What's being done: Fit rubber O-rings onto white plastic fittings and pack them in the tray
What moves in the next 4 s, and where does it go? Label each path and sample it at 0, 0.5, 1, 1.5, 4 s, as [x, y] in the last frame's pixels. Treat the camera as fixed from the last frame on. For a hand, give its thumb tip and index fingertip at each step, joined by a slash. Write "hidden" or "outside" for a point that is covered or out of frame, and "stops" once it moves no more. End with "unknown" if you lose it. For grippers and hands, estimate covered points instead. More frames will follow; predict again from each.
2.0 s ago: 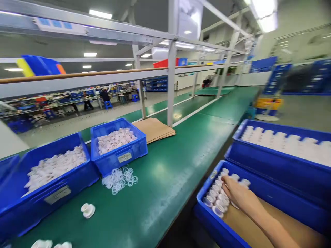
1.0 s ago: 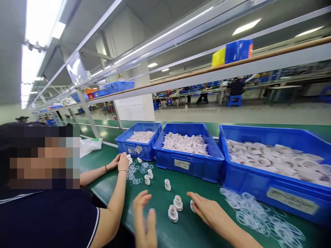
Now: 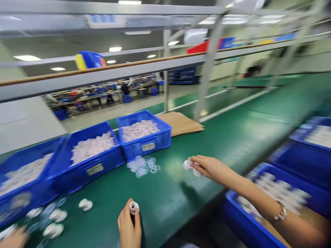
white plastic fitting with collar: [197, 171] [308, 247] [278, 223] [286, 221] hidden
white plastic fitting with collar: [188, 165] [291, 225] [288, 213] [292, 215] hidden
white plastic fitting with collar: [134, 207] [156, 201] [155, 202] [156, 204] hidden
left hand: [136, 210]/[131, 201] [157, 203]/[154, 196] [158, 204]/[155, 197] [158, 206]/[154, 198] [2, 230]/[18, 234]
right hand: [193, 165]/[190, 165] [298, 228]/[295, 231] [285, 225]/[282, 222] [177, 209]/[173, 201] [163, 137]/[161, 136]

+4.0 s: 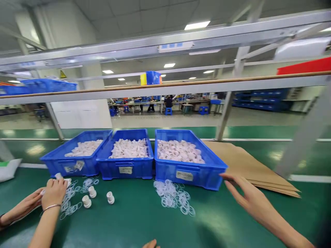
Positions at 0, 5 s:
left hand: [64, 181]/[68, 190] [93, 240]/[102, 226]
right hand: [210, 173]/[206, 169] [129, 203]/[128, 204]

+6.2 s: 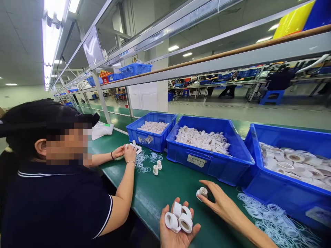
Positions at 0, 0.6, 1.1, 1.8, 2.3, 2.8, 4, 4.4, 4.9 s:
white plastic fitting: [203, 193] [208, 197] stops
white plastic fitting: [159, 165] [168, 168] [176, 171] [196, 191] stops
white plastic fitting: [156, 170] [156, 170] [156, 170] [156, 170] [156, 170] [156, 170] hidden [157, 170] [180, 199]
white plastic fitting: hidden hidden hidden hidden [161, 167] [164, 167] [197, 184] stops
bunch of white plastic collars: [179, 218] [183, 234] [177, 234] [178, 222] [176, 222] [167, 227] [174, 228] [172, 230] [165, 220]
white plastic collar: hidden [186, 216] [174, 171] hidden hidden [195, 193] stops
white plastic collar: hidden hidden hidden [184, 213] [175, 184] [164, 168] [198, 186] stops
left hand: [168, 206]/[177, 199] [172, 214]/[185, 214] [166, 216]/[179, 211] [169, 206]/[180, 204] [168, 209]/[179, 207] [159, 214]/[170, 209] [166, 214]/[177, 210] [164, 215]/[175, 211] [156, 207]/[168, 202]
right hand: [199, 194]/[198, 184] [187, 220]/[187, 221] [176, 174]/[173, 169] [189, 211]/[183, 208] [176, 188]/[175, 187] [163, 169]/[163, 167] [190, 174]/[194, 180] [158, 171]/[156, 169] [182, 200]/[182, 202]

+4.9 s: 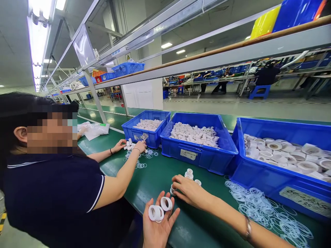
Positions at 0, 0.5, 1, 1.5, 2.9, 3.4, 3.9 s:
bunch of white plastic collars: [160, 209] [169, 228] [162, 224] [163, 226] hidden hidden outside
white plastic collar: [166, 203] [181, 223] [187, 196] [177, 194] hidden hidden hidden
left hand: [151, 199]/[162, 193] [166, 208]/[177, 206] [160, 207]/[171, 201] [162, 210]/[172, 205] unknown
right hand: [175, 190]/[175, 192] [182, 227]/[174, 221] [190, 202]/[182, 197] [177, 198]/[177, 195] unknown

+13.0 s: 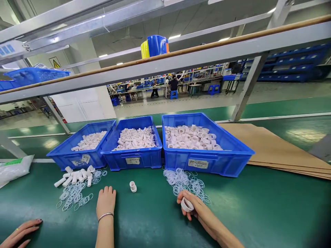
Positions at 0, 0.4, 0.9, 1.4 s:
bunch of white plastic collars: [187, 205] [188, 204] [187, 204] [185, 216]
left hand: [110, 194]/[113, 195] [110, 195]/[113, 196] [110, 196]/[113, 196] [129, 200]/[133, 200]
right hand: [183, 191]/[178, 201] [184, 190]/[180, 200] [184, 190]/[180, 199] [181, 198]/[178, 215]

